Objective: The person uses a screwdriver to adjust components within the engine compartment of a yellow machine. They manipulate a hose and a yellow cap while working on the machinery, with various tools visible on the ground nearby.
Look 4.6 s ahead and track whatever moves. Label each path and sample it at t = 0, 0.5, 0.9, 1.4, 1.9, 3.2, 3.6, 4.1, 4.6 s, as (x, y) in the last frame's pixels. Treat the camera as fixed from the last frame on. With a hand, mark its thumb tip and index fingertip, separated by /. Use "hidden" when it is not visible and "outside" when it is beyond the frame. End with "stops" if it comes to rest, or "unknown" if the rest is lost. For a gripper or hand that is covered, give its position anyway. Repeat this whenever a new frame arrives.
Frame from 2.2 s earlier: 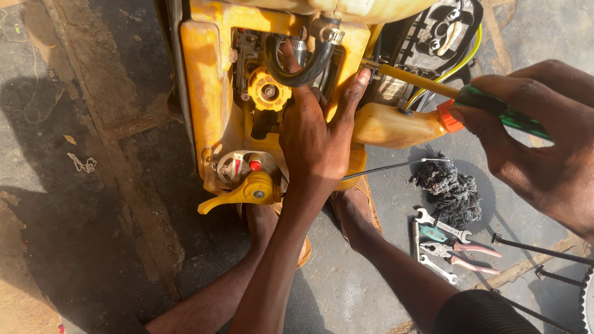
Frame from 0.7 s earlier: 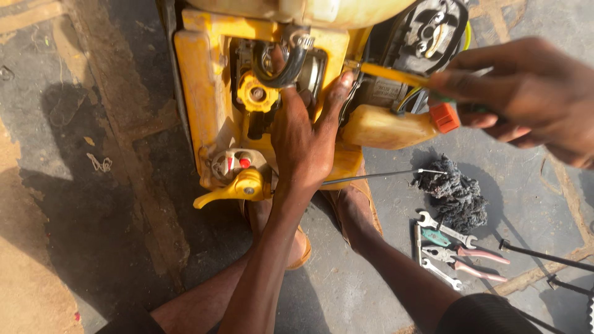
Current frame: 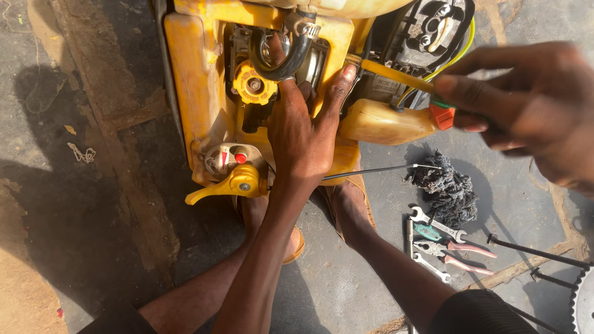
screwdriver with yellow shaft and green handle: (423, 85) (415, 84) (426, 86) (422, 80) (421, 79) (432, 90) (438, 84) (431, 93) (425, 96)
left hand: (351, 74)/(271, 35) (347, 78)/(268, 38) (355, 82)/(279, 41) (352, 83)/(272, 44) (351, 82)/(275, 41) (354, 88)/(271, 47) (354, 90)/(274, 50) (352, 86)/(271, 46) (353, 85)/(274, 47)
right hand: (452, 90)/(440, 95) (438, 123)/(429, 86) (440, 101)/(445, 65) (457, 114)/(437, 84) (444, 83)/(435, 75) (451, 120)/(452, 80) (449, 114)/(451, 73) (446, 121)/(443, 83) (442, 126)/(445, 88)

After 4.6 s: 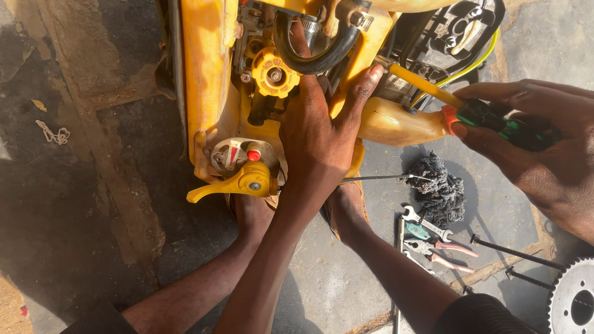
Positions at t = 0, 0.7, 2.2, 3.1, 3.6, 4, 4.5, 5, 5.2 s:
left hand: (379, 76)/(296, 23) (378, 79)/(297, 31) (378, 81)/(300, 29) (376, 83)/(303, 31) (377, 82)/(304, 31) (377, 80)/(306, 29) (377, 80)/(300, 28) (376, 84)/(296, 33) (378, 83)/(297, 35)
right hand: (460, 128)/(466, 91) (458, 127)/(466, 86) (457, 127)/(462, 91) (456, 129)/(463, 94) (456, 129)/(465, 95) (453, 129)/(458, 94) (456, 130)/(452, 88) (456, 137)/(454, 109) (457, 132)/(463, 84)

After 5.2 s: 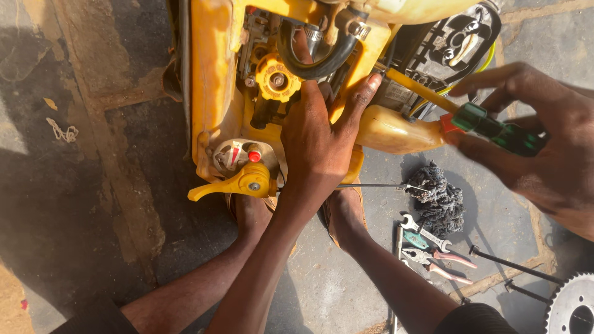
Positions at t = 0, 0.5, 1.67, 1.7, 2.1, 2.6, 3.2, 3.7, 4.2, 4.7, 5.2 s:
screwdriver with yellow shaft and green handle: (442, 102) (428, 98) (419, 112) (417, 113) (422, 103) stops
right hand: (453, 133)/(459, 87) (448, 131)/(440, 98) (436, 140)/(427, 117) (437, 141)/(428, 116) (440, 133)/(438, 99) (447, 138)/(440, 104) (441, 132)/(440, 100) (440, 132)/(439, 99) (442, 137)/(443, 102) stops

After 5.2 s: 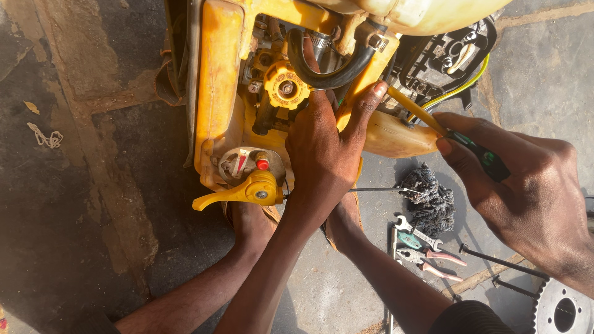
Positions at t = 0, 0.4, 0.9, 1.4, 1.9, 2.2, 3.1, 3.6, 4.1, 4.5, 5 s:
screwdriver with yellow shaft and green handle: (426, 118) (429, 120) (422, 120) (426, 116) (428, 122) (428, 118) (428, 119) (420, 119) (422, 118) (418, 124) (453, 216)
yellow backpack power sprayer: (316, 73) (318, 74) (316, 75) (318, 70) (320, 74) (320, 75) (319, 73) (316, 71) (318, 69) (319, 69) (329, 64)
right hand: (445, 149)/(445, 118) (445, 144)/(443, 117) (448, 147)/(442, 124) (445, 143)/(445, 114) (450, 151)/(447, 120) (449, 148)/(448, 118) (444, 143)/(443, 118) (439, 145)/(431, 123) (446, 131)/(425, 127) (440, 141)/(421, 137) (445, 236)/(452, 222)

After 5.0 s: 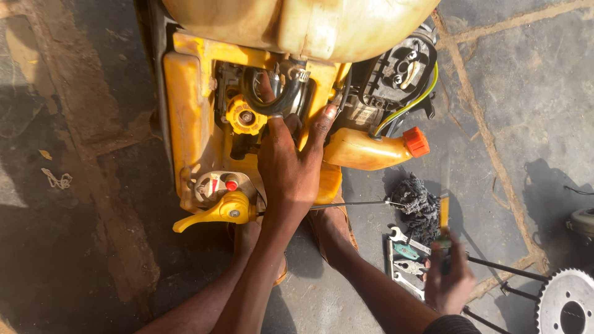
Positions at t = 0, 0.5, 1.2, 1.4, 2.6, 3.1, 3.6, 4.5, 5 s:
screwdriver with yellow shaft and green handle: (445, 219) (384, 232) (432, 209) (406, 208) (394, 221) (405, 223) (416, 226) (442, 226) (439, 222)
yellow backpack power sprayer: (279, 94) (278, 90) (275, 105) (274, 108) (277, 110) (280, 114) (282, 114) (273, 114) (274, 114)
left hand: (333, 110)/(258, 72) (328, 117)/(256, 76) (312, 147)/(256, 114) (309, 151)/(261, 118) (274, 163)/(255, 134) (280, 158)/(259, 132) (277, 156)/(262, 132) (270, 154)/(254, 129) (274, 153)/(255, 127)
right hand: (439, 240)/(445, 226) (309, 194)/(299, 200) (297, 204)/(290, 200) (295, 205)/(290, 200) (294, 200)/(295, 188) (291, 200)/(297, 186) (294, 205)/(304, 183) (472, 259)/(478, 234) (475, 258)/(482, 233)

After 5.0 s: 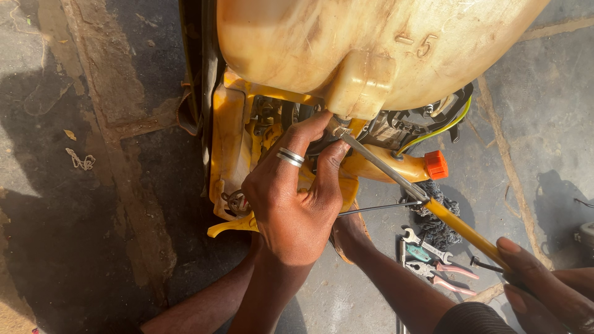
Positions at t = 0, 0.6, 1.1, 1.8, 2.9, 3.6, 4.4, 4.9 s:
screwdriver with yellow shaft and green handle: (466, 230) (470, 231) (468, 225) (471, 223) (477, 222) (476, 222) (479, 221) (472, 219)
right hand: (503, 267)/(511, 242) (502, 263)/(510, 238) (501, 258)/(508, 233) (508, 255)/(515, 231) (508, 251)/(513, 227) (510, 247)/(514, 224) (511, 247)/(515, 224) (505, 246)/(508, 223)

